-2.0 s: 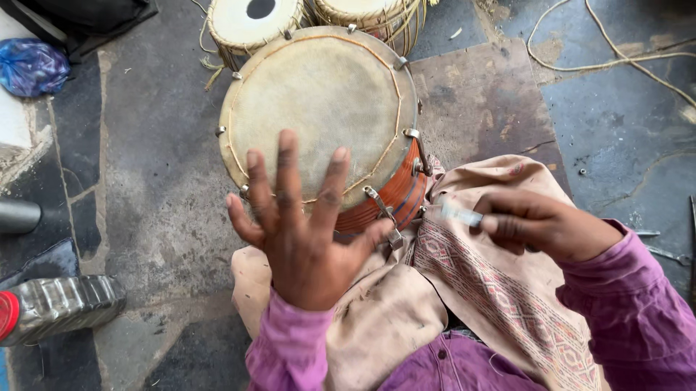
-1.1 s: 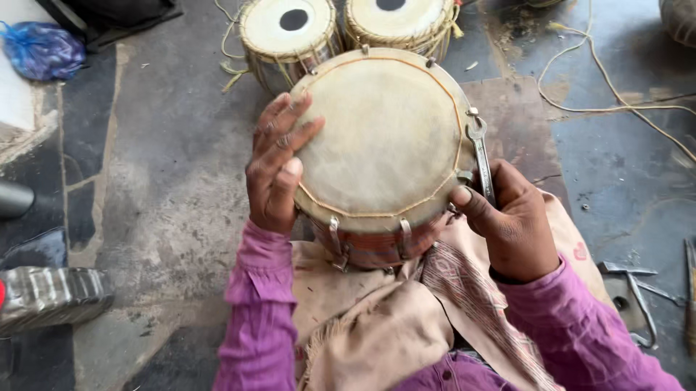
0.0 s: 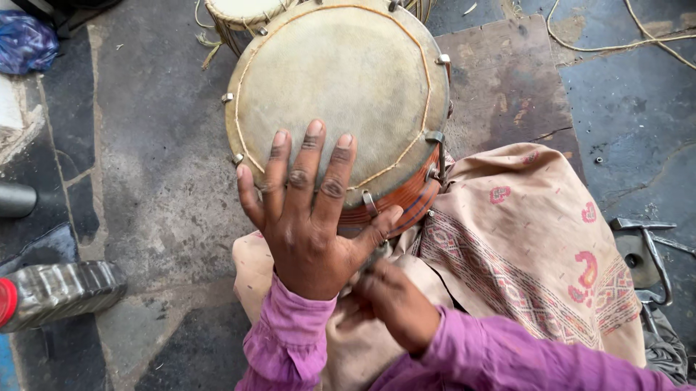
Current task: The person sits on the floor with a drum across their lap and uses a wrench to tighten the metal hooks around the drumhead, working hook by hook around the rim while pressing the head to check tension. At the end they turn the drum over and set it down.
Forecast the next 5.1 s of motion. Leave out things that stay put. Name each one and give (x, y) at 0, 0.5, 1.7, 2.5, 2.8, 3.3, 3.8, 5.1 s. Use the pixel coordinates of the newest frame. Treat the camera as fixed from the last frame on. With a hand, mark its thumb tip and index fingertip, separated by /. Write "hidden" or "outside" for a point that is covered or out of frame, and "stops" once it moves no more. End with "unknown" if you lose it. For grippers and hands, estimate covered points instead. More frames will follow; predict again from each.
steel open-ended wrench: (361, 274) (396, 284) (460, 83) (379, 261) (396, 250) (422, 235) (447, 223) (371, 268)
left hand: (399, 212)/(347, 147) (390, 206)/(351, 153) (332, 187)/(305, 131) (424, 214)/(364, 125) (405, 191)/(362, 139) (400, 191)/(363, 139) (330, 180)/(320, 126) (405, 210)/(358, 134)
right hand: (354, 270)/(335, 268) (394, 268)/(382, 281) (450, 99)/(443, 114) (371, 268)/(365, 249) (367, 239)/(350, 239) (437, 241)/(434, 253) (447, 238)/(436, 245) (362, 277)/(354, 270)

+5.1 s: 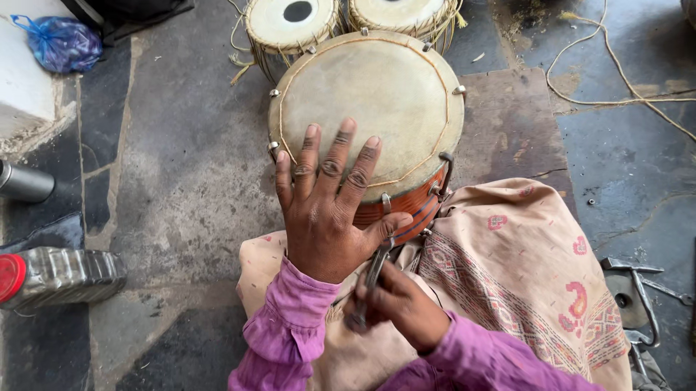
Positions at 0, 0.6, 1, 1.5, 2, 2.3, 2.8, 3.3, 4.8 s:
orange drum with metal hooks: (368, 130) (369, 126) (370, 128) (366, 134) (367, 127) (363, 130) (343, 131) (350, 134) (346, 126)
steel open-ended wrench: (372, 278) (393, 275) (408, 273) (420, 264) (424, 294) (444, 267) (413, 278) (352, 277) (403, 237)
left hand: (411, 218)/(376, 145) (408, 211)/(377, 155) (410, 219)/(380, 165) (391, 226)/(327, 146) (462, 199)/(403, 106) (391, 203)/(356, 144) (314, 202)/(312, 150) (396, 205)/(368, 158) (387, 196)/(363, 158)
right hand: (363, 285)/(355, 280) (370, 254)/(351, 242) (403, 273)/(398, 293) (433, 273)/(435, 292) (422, 302)/(421, 313) (441, 277)/(429, 280) (409, 293)/(401, 295) (352, 265)/(340, 256) (427, 236)/(423, 245)

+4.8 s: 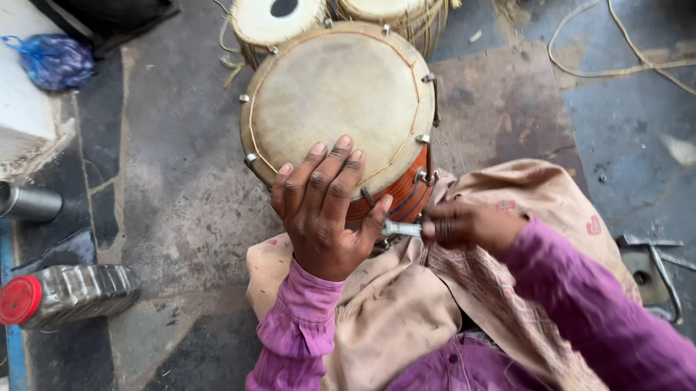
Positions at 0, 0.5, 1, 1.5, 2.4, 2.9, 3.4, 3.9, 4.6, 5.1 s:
orange drum with metal hooks: (341, 124) (344, 127) (341, 123) (346, 132) (345, 124) (342, 130) (344, 129) (344, 127) (349, 145) (355, 141)
steel open-ended wrench: (409, 229) (407, 230) (404, 231) (438, 260) (365, 282) (426, 258) (426, 258) (429, 280) (433, 310) (416, 286)
left hand: (389, 193)/(362, 155) (386, 194)/(360, 157) (390, 194)/(361, 153) (395, 210)/(306, 126) (389, 201)/(353, 151) (389, 213)/(327, 142) (411, 213)/(379, 130) (402, 199)/(360, 138) (369, 219)/(350, 166) (352, 231)/(266, 132)
right hand: (433, 227)/(430, 235) (351, 258)/(336, 253) (428, 232)/(426, 243) (451, 266)/(452, 282) (373, 255)/(359, 251) (440, 262)/(440, 275) (439, 276)/(433, 282) (354, 251)/(339, 241) (441, 317)/(441, 325) (426, 298)/(430, 311)

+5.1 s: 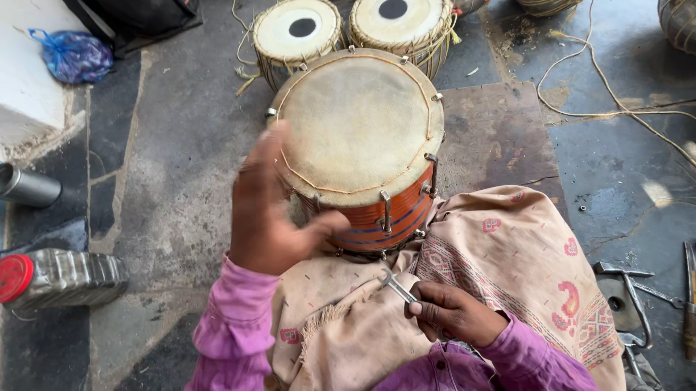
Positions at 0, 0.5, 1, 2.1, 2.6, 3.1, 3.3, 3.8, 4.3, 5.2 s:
steel open-ended wrench: (403, 294) (383, 292) (409, 252) (418, 251) (368, 271) (411, 249) (426, 270) (395, 269) (375, 291) (372, 287)
left hand: (349, 226)/(281, 131) (397, 215)/(346, 139) (399, 207)/(372, 156) (405, 208)/(370, 153) (407, 219)/(374, 159) (404, 205)/(375, 163) stops
right hand: (412, 306)/(415, 320) (374, 300)/(370, 298) (402, 255)/(390, 259) (440, 247)/(438, 259) (353, 288)/(352, 279) (434, 254)/(430, 259) (427, 287)/(415, 278) (393, 280)/(389, 270) (372, 303)/(363, 299) (368, 296)/(358, 292)

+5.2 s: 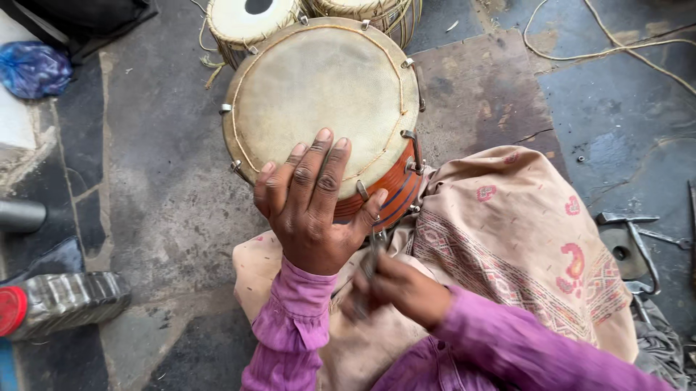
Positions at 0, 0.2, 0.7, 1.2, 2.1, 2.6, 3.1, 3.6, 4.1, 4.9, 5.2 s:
steel open-ended wrench: (368, 272) (384, 228) (405, 235) (422, 240) (406, 228) (433, 239) (430, 233) (415, 195) (443, 168) (439, 181) (453, 154)
left hand: (382, 190)/(346, 145) (380, 190)/(344, 148) (381, 194)/(348, 154) (382, 188)/(349, 146) (381, 184)/(347, 142) (374, 221)/(317, 146) (410, 178)/(354, 96) (371, 166)/(379, 129) (371, 167)/(382, 132) (368, 172)/(377, 139) (366, 170)/(375, 138)
right hand: (364, 281)/(355, 278) (360, 247)/(342, 250) (357, 256)/(337, 254) (440, 256)/(431, 243) (424, 232)/(415, 229) (444, 248)/(447, 262) (441, 247)/(428, 249) (413, 209)/(399, 201) (455, 154)/(465, 166) (453, 184)/(435, 186) (459, 151)/(461, 159)

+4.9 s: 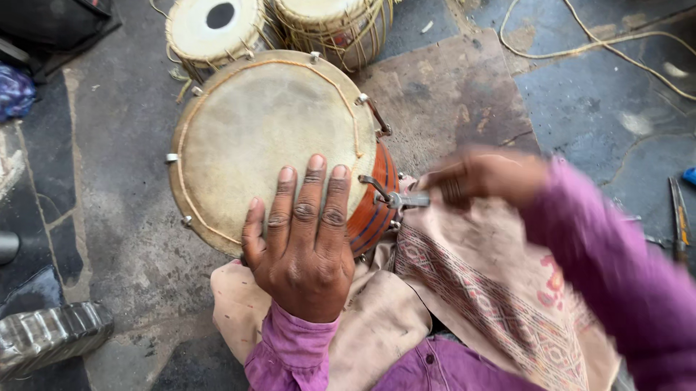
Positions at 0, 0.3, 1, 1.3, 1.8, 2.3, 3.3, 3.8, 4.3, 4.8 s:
orange drum with metal hooks: (283, 156) (281, 157) (281, 158) (279, 158) (282, 161) (284, 155) (270, 182) (255, 190) (250, 184) (286, 155)
steel open-ended wrench: (413, 201) (428, 166) (418, 205) (425, 183) (379, 298) (393, 288) (418, 271) (408, 271) (394, 280) hidden
left hand: (332, 206)/(338, 171) (330, 204)/(336, 169) (333, 210)/(339, 175) (353, 207)/(330, 164) (326, 259)/(242, 183) (355, 220)/(306, 175) (310, 263)/(213, 195) (269, 280)/(155, 187) (328, 258)/(234, 176) (363, 225)/(310, 169)
right hand: (427, 205)/(410, 205) (435, 164)/(437, 170) (432, 215)/(414, 201) (441, 177)/(454, 183) (379, 323)/(367, 306) (334, 257)/(314, 250) (431, 279)/(436, 298) (415, 278)/(421, 295) (397, 292)/(390, 298) (336, 262)/(317, 254)

